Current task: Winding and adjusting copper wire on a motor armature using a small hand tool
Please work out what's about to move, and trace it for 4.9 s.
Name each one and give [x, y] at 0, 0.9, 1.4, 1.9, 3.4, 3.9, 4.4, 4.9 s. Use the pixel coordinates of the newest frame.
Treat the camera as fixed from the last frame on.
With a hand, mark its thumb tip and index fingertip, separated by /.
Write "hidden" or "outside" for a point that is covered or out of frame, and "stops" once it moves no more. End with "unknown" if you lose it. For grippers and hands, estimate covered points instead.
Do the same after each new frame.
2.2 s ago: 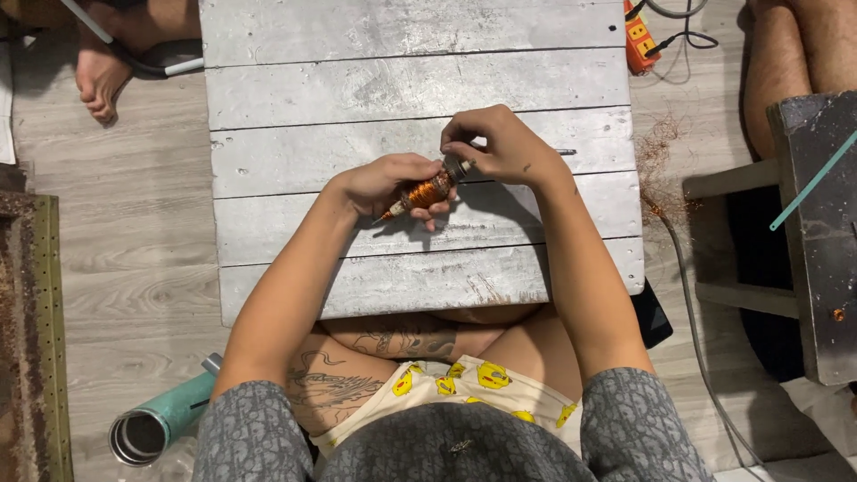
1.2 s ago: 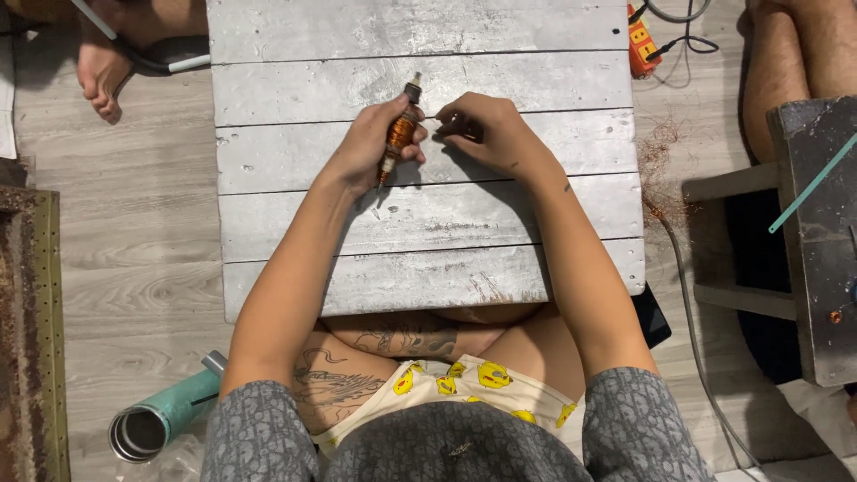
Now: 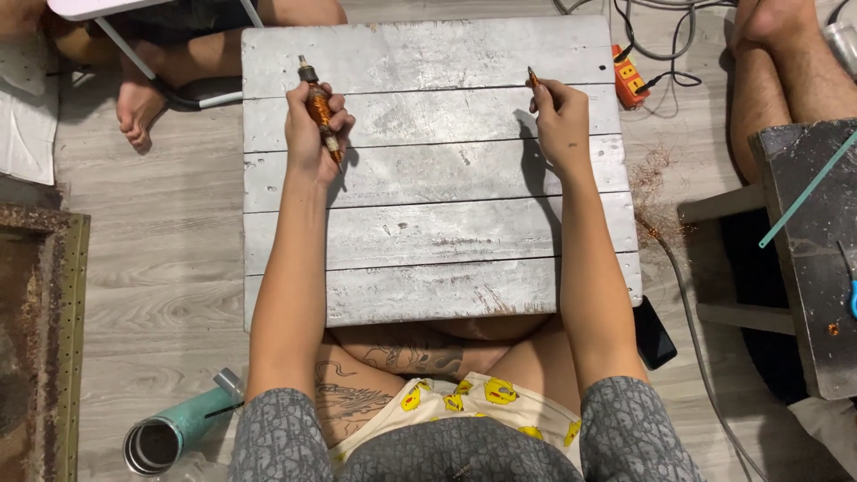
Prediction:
copper-wound motor armature: [320, 110] [407, 151] [404, 153] [443, 214] [426, 188] [421, 151] [438, 186] [419, 147]
thin metal rod wrapped with copper wire: [540, 94] [526, 142] stops
left hand: [303, 84]/[322, 87] [411, 124]/[424, 142] [409, 125]/[424, 144] [463, 205]/[456, 226] [446, 208]/[439, 203] [418, 161]/[412, 158] [427, 203]/[434, 184] [422, 154]/[416, 149]
right hand: [540, 90]/[527, 86] [450, 132]/[460, 129] [445, 149]/[455, 164] [455, 152]/[461, 162] [460, 151]/[469, 168] [448, 168]/[458, 180] [458, 139]/[462, 153] [452, 155]/[452, 161]

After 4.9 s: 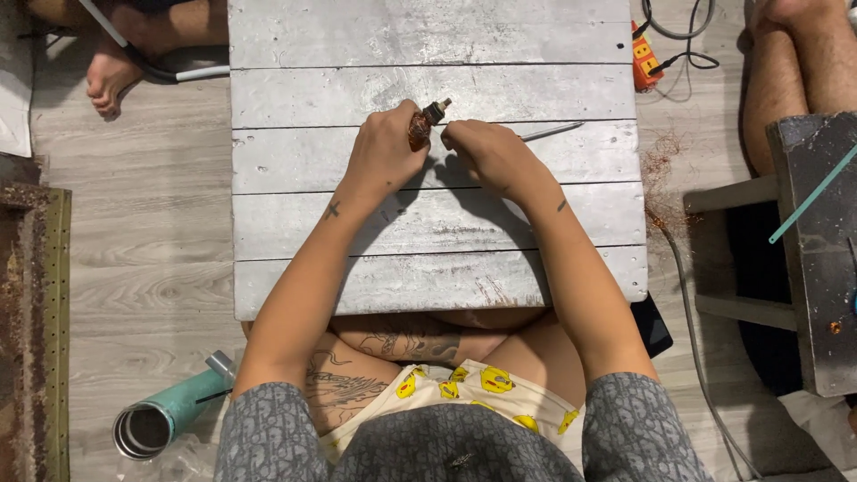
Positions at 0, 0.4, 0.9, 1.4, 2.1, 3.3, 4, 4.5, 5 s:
copper-wound motor armature: [419, 129] [446, 157] [421, 125] [385, 107] [353, 90] [334, 92] [228, 81] [194, 93] [205, 91]
thin metal rod wrapped with copper wire: [536, 135] [536, 135] [536, 135] [536, 135] [536, 135] [533, 121] [551, 117] [586, 101] [593, 95]
left hand: [422, 137]/[416, 131] [417, 158]/[428, 152] [420, 134]/[413, 131] [420, 116]/[406, 113] [387, 77]/[379, 98] [332, 61]/[347, 77] [201, 57]/[226, 60] [159, 72]/[182, 70] [173, 67]/[197, 71]
right hand: [454, 138]/[454, 145] [463, 119]/[468, 130] [461, 135]/[454, 139] [459, 130]/[450, 130] [478, 111]/[468, 112] [488, 118]/[486, 103] [525, 121]/[524, 99] [578, 78]/[575, 59] [604, 52]/[595, 42]

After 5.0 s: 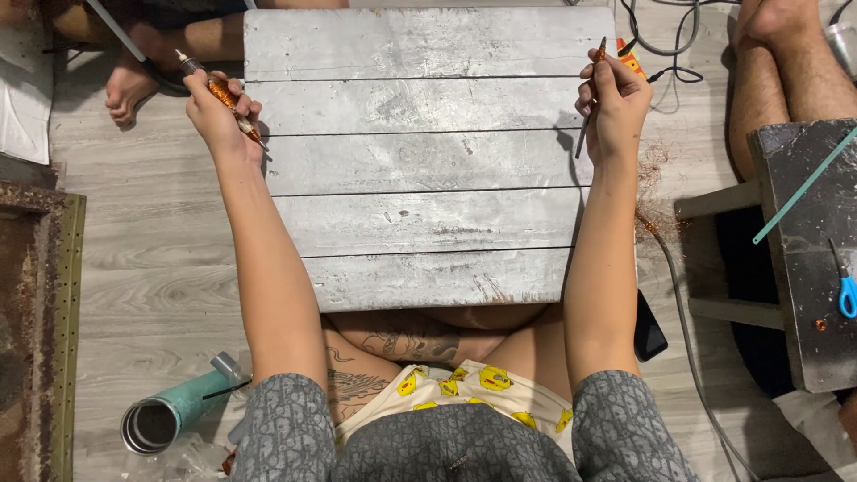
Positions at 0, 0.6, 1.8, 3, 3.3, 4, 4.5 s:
copper-wound motor armature: [224, 96] [261, 103] [374, 120] [421, 154] [437, 199] [437, 204] [418, 170]
thin metal rod wrapped with copper wire: [591, 99] [617, 102] [594, 111] stops
left hand: [195, 73]/[217, 77] [252, 75]/[267, 85] [387, 110]/[386, 122] [432, 176]/[423, 175] [444, 222]/[435, 216] [444, 224]/[436, 221] [431, 195]/[420, 194]
right hand: [599, 62]/[591, 54] [634, 60]/[625, 56] [494, 99]/[496, 68] [463, 176]/[447, 179] [469, 154]/[453, 159] [470, 171]/[453, 170] [467, 198]/[453, 193]

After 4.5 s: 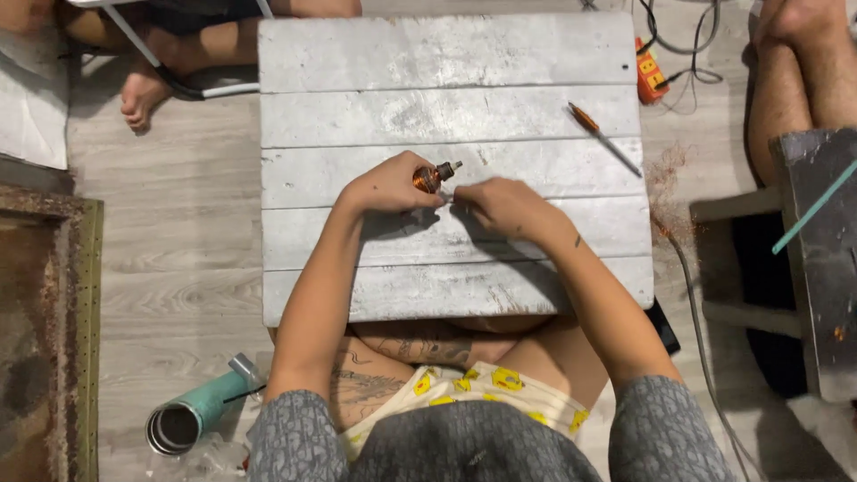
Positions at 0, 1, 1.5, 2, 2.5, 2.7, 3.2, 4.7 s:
copper-wound motor armature: [424, 179] [439, 206] [430, 179] [430, 178] [439, 202] [435, 175] [435, 200] [439, 177]
left hand: [438, 205]/[426, 204] [448, 232]/[432, 229] [450, 201]/[436, 203] [442, 198]/[430, 199] [435, 229]/[429, 225] [445, 193]/[428, 197] [440, 224]/[429, 223] [456, 196]/[449, 195]
right hand: [474, 208]/[460, 202] [465, 179]/[456, 180] [469, 193]/[454, 200] [464, 189]/[449, 192] [473, 169]/[464, 161] [460, 172]/[463, 176] [466, 163]/[457, 166] [483, 169]/[467, 175]

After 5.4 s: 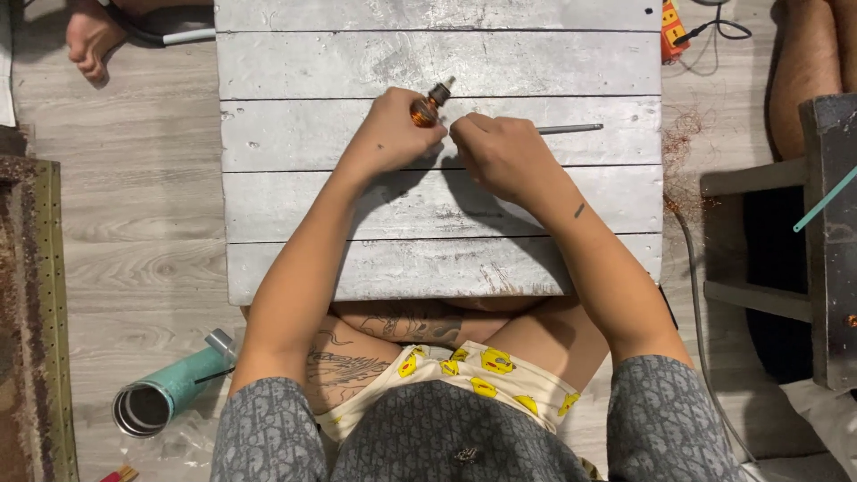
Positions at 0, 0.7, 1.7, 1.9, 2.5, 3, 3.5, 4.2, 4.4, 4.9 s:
copper-wound motor armature: [423, 112] [448, 169] [450, 168] [429, 124] [435, 167] [430, 135] [423, 135] [436, 133] [430, 122] [445, 181]
left hand: [439, 132]/[428, 135] [448, 198]/[436, 194] [463, 198]/[439, 195] [446, 146]/[434, 147] [447, 196]/[427, 194] [443, 154]/[431, 160] [447, 162]/[438, 163] [452, 157]/[443, 163] [451, 144]/[441, 149] [457, 211]/[446, 209]
right hand: [465, 134]/[467, 145] [476, 127]/[465, 128] [455, 115]/[457, 127] [459, 129]/[458, 141] [455, 118]/[452, 125] [457, 130]/[463, 142] [458, 139]/[462, 152] [468, 137]/[470, 146] [465, 125]/[461, 137] [470, 128]/[467, 136]

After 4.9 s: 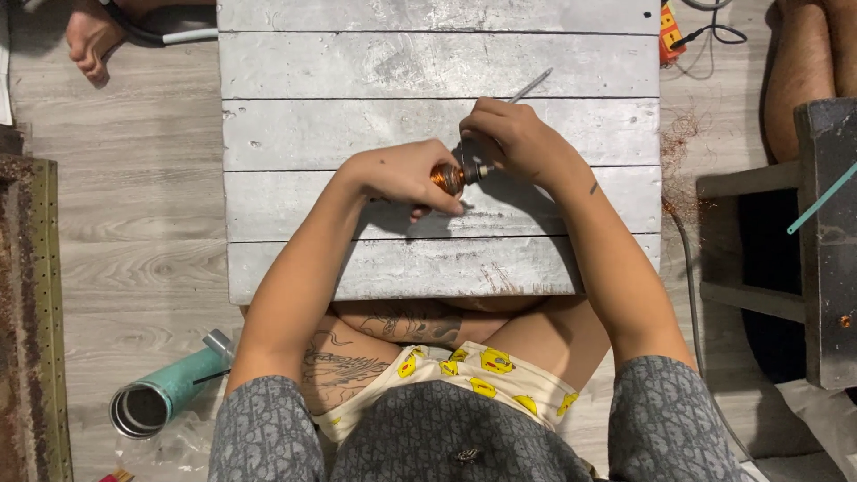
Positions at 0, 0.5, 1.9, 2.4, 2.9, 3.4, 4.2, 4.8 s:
copper-wound motor armature: [446, 179] [431, 130] [431, 154] [422, 159] [427, 151] [425, 145] [391, 112] [406, 130]
left hand: [457, 209]/[447, 208] [450, 154]/[440, 157] [453, 188]/[452, 186] [400, 88]/[442, 98] [415, 171]/[433, 102] [435, 164]/[430, 121] [412, 129]/[401, 89] [426, 143]/[409, 99]
right hand: [470, 127]/[467, 135] [465, 139]/[462, 147] [455, 154]/[441, 134] [458, 155]/[438, 142] [452, 148]/[439, 129] [450, 141]/[441, 120] [457, 138]/[445, 126] [483, 100]/[471, 89]

